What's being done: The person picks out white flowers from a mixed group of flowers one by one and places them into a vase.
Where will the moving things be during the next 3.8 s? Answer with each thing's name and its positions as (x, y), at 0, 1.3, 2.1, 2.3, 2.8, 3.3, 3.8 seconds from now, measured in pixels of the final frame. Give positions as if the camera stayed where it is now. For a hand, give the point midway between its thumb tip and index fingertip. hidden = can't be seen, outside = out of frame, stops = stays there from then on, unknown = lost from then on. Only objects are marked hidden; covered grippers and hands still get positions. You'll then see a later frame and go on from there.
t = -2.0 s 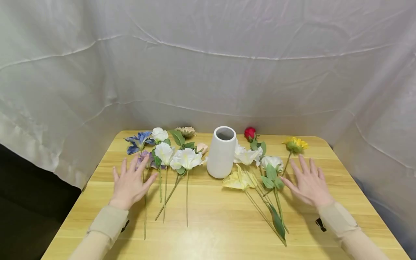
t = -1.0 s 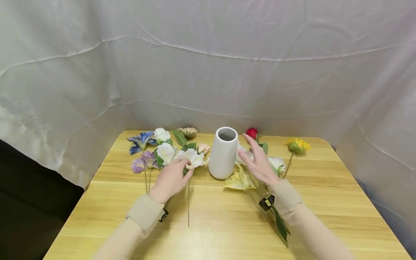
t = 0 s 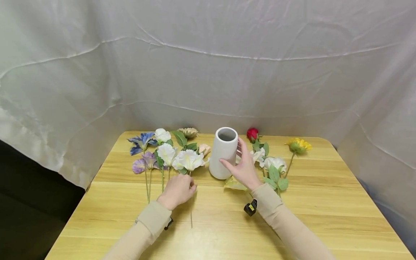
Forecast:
white iris with yellow markings: (188, 160) (189, 146) (189, 136) (189, 134) (192, 125) (198, 108) (201, 78)
left hand: (196, 188) (193, 170) (191, 159) (191, 157) (192, 148) (196, 132) (202, 107)

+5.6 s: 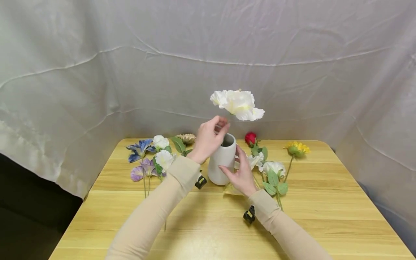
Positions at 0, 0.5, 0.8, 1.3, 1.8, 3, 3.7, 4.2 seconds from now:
white iris with yellow markings: (238, 104) (241, 113) (243, 116) (239, 122) (236, 126) stops
left hand: (230, 124) (231, 129) (232, 132) (232, 136) (229, 137) (207, 140) (182, 151) (166, 163)

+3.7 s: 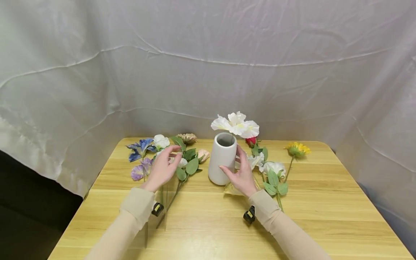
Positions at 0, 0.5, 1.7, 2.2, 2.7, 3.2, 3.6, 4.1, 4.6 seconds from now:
white iris with yellow markings: (166, 160) (166, 160) (167, 160) (167, 160) (166, 156) (165, 152) (166, 149) (167, 144) (170, 133)
left hand: (183, 150) (166, 163) (174, 187) (175, 187) (172, 182) (170, 177) (171, 175) (172, 168) (175, 157)

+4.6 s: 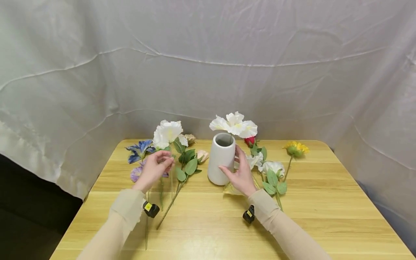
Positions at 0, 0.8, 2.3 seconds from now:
white iris with yellow markings: (168, 134) (182, 112) (191, 64)
left hand: (175, 157) (190, 139) (207, 100)

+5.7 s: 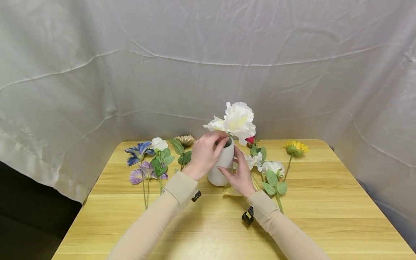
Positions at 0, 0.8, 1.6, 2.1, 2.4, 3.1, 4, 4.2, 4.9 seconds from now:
white iris with yellow markings: (237, 121) (232, 130) (223, 136) stops
left hand: (229, 137) (227, 147) (219, 151) (206, 157) (191, 161) (157, 160) (164, 177) (164, 179) (164, 184)

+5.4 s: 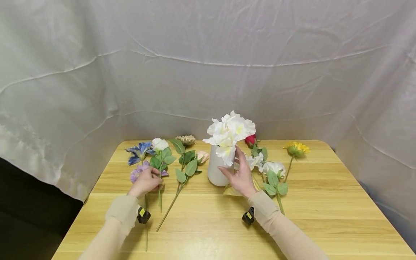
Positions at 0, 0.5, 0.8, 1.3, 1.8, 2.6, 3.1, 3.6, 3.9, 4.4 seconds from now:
white rose with green leaves: (160, 144) (160, 146) (162, 148) (165, 147) (162, 139) (161, 120) (162, 104) (167, 84) (171, 73) (162, 54)
left hand: (163, 178) (163, 176) (165, 177) (167, 176) (167, 172) (168, 160) (175, 148) (186, 134) (192, 127) (194, 114)

